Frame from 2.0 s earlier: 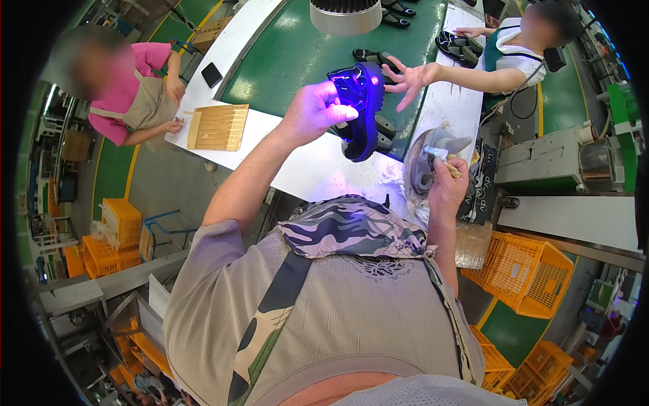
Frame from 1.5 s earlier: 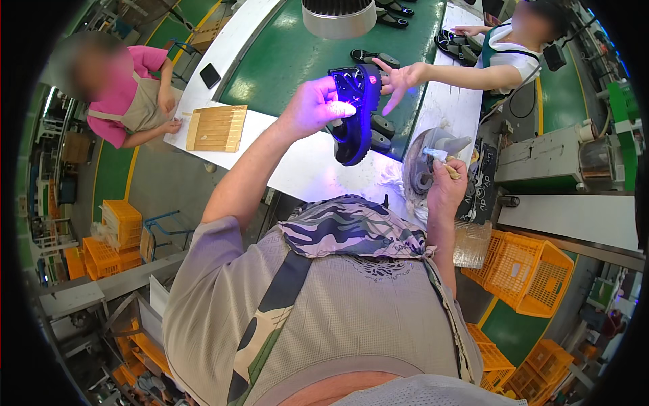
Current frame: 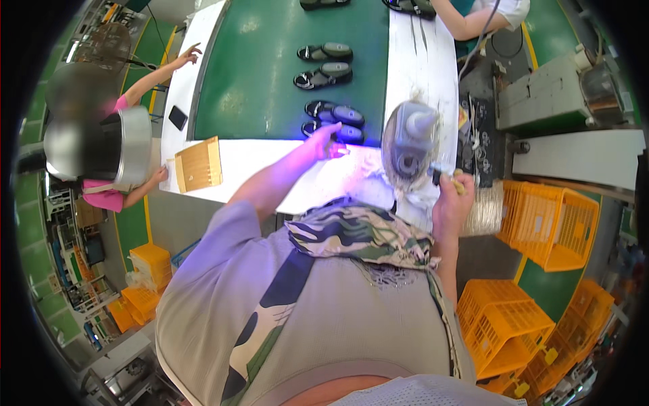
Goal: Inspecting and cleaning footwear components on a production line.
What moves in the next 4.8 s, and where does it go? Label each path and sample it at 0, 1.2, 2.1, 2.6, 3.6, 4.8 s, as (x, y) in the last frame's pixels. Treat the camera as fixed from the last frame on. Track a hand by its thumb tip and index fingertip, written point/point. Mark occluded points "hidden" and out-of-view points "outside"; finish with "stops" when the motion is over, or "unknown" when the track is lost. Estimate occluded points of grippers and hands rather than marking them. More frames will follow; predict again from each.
cloth-wrapped cleaning brush: (448, 179) (469, 151) (373, 90) (271, 89) (273, 114) (232, 135)
glossy black shoe on a last: (334, 132) (331, 104) (277, 148) (245, 168) (251, 144) (176, 146)
left hand: (341, 123)/(350, 132) (343, 96)/(342, 99) (281, 131)/(264, 116) (246, 152)/(227, 144) (241, 140)/(230, 124) (176, 140)/(162, 131)
right hand: (443, 178)/(455, 182) (464, 150)/(477, 156) (371, 92)/(382, 88) (270, 96)/(280, 85) (272, 118)/(280, 108) (233, 137)/(238, 125)

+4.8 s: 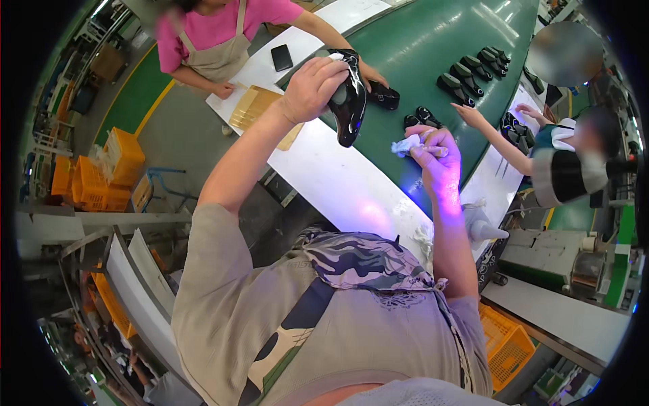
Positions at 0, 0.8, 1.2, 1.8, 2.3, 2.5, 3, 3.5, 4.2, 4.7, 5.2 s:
cloth-wrapped cleaning brush: (416, 148) (314, 80) (316, 80) (491, 260) (565, 272) (567, 264) (541, 300) (367, 118) (364, 116) (388, 141) (455, 207)
glossy black shoe on a last: (348, 98) (297, 72) (300, 73) (430, 143) (469, 180) (471, 176) (431, 88) (332, 23) (286, 20) (275, 33) (277, 20)
left hand: (338, 91)/(348, 73) (294, 68)/(296, 52) (299, 68)/(298, 52) (429, 129)/(444, 122) (474, 161)/(490, 159) (478, 157)/(494, 155) (431, 77)/(437, 63) (338, 21)/(319, 3) (291, 18)/(278, 3) (260, 23)/(275, 14) (279, 19)/(259, 8)
right hand: (415, 150)/(428, 147) (322, 77)/(316, 73) (329, 77)/(322, 72) (491, 266)/(499, 262) (563, 282)/(584, 290) (562, 271)/(582, 277) (526, 307)/(554, 304) (371, 131)/(375, 110) (367, 127)/(370, 108) (388, 153)/(394, 141) (453, 212)/(462, 201)

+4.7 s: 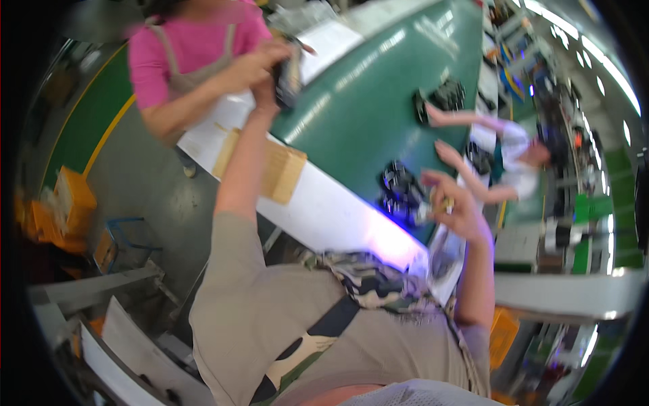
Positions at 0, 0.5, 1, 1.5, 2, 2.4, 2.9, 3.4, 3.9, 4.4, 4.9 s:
cloth-wrapped cleaning brush: (434, 208) (453, 236) (455, 236) (460, 232) (480, 255) (477, 272) (455, 279) (444, 285) (445, 271) (440, 266) (439, 269)
glossy black shoe on a last: (287, 73) (287, 56) (278, 59) (279, 52) (293, 45) (293, 64) (392, 215) (402, 188) (397, 177) (377, 222) (385, 200)
left hand: (272, 59)/(287, 50) (286, 55)/(271, 39) (283, 61)/(266, 47) (293, 54)/(272, 37) (302, 52)/(291, 31) (305, 67)/(304, 57) (394, 212)/(397, 212) (405, 177)/(401, 177) (400, 175)/(399, 174) (380, 222)/(381, 217) (395, 214)/(390, 199)
right hand: (434, 218)/(441, 209) (453, 241)/(458, 231) (456, 238)/(462, 238) (462, 236)/(467, 235) (483, 257)/(486, 257) (478, 271)/(480, 273) (453, 276)/(456, 276) (445, 284)/(448, 285) (443, 272)/(447, 272) (441, 267)/(442, 267) (441, 271)/(442, 270)

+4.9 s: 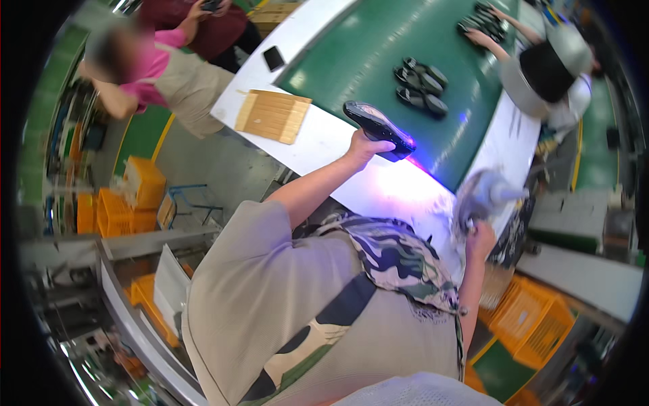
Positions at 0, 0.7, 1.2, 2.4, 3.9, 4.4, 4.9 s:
cloth-wrapped cleaning brush: (473, 226) (480, 228) (478, 227) (481, 125) (403, 131) (340, 145) (321, 160)
glossy black shoe on a last: (379, 130) (237, 66) (392, 127) (432, 167) (351, 179) (308, 202) (293, 200)
left hand: (391, 145)/(387, 130) (256, 64)/(245, 59) (396, 114)/(403, 94) (433, 149)/(448, 135) (336, 212)/(339, 178) (309, 220)/(311, 195) (289, 205)/(305, 192)
right hand: (475, 229)/(476, 227) (481, 231)/(483, 228) (479, 230)/(481, 228) (478, 132)/(489, 131) (402, 143)/(417, 134) (341, 153)/(353, 145) (320, 168)/(330, 157)

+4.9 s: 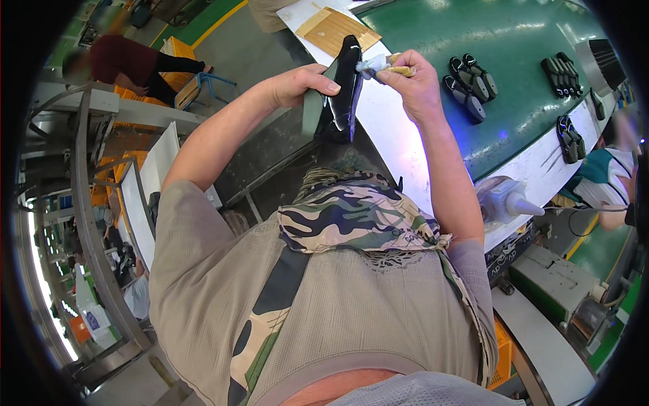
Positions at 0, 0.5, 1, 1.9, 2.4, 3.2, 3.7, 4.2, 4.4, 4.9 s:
cloth-wrapped cleaning brush: (383, 67) (405, 82) (471, 127) (483, 154) (472, 131) (515, 185) (500, 176) (429, 136) (421, 136) (395, 126)
glossy black shoe on a last: (339, 91) (374, 82) (448, 133) (469, 166) (443, 144) (501, 72) (430, 97) (165, 255) (159, 270) (175, 298)
left hand: (335, 89)/(350, 93) (369, 67)/(379, 79) (432, 99)/(437, 114) (425, 117)/(445, 135) (397, 104)/(425, 110) (470, 46)/(493, 60) (420, 80)/(438, 86) (200, 171)/(202, 167) (168, 230)/(167, 231) (168, 296)/(172, 302)
right hand: (379, 73)/(393, 69) (402, 90)/(417, 87) (466, 135)/(482, 134) (480, 159)/(494, 160) (469, 136)/(482, 136) (509, 190)/(520, 194) (495, 183)/(505, 183) (430, 141)/(438, 133) (423, 140)/(432, 130) (395, 130)/(404, 123)

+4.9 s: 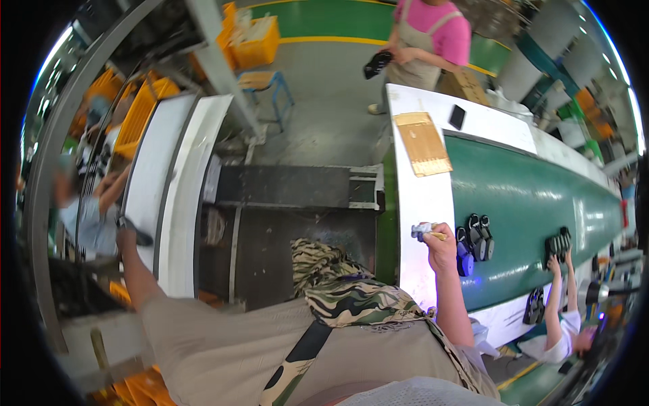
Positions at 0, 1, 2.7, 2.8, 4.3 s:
cloth-wrapped cleaning brush: (427, 232) (478, 301) (503, 232) stops
glossy black shoe on a last: (135, 232) (277, 203) hidden hidden hidden
glossy black shoe on a last: (463, 253) (458, 242) (487, 228) (487, 228) (484, 223)
left hand: (129, 225)/(127, 233) (460, 237)/(453, 237) (470, 221)/(487, 215) (470, 221)/(487, 215) (454, 219)/(470, 212)
right hand: (425, 235)/(434, 234) (475, 305)/(479, 304) (501, 235)/(507, 240) stops

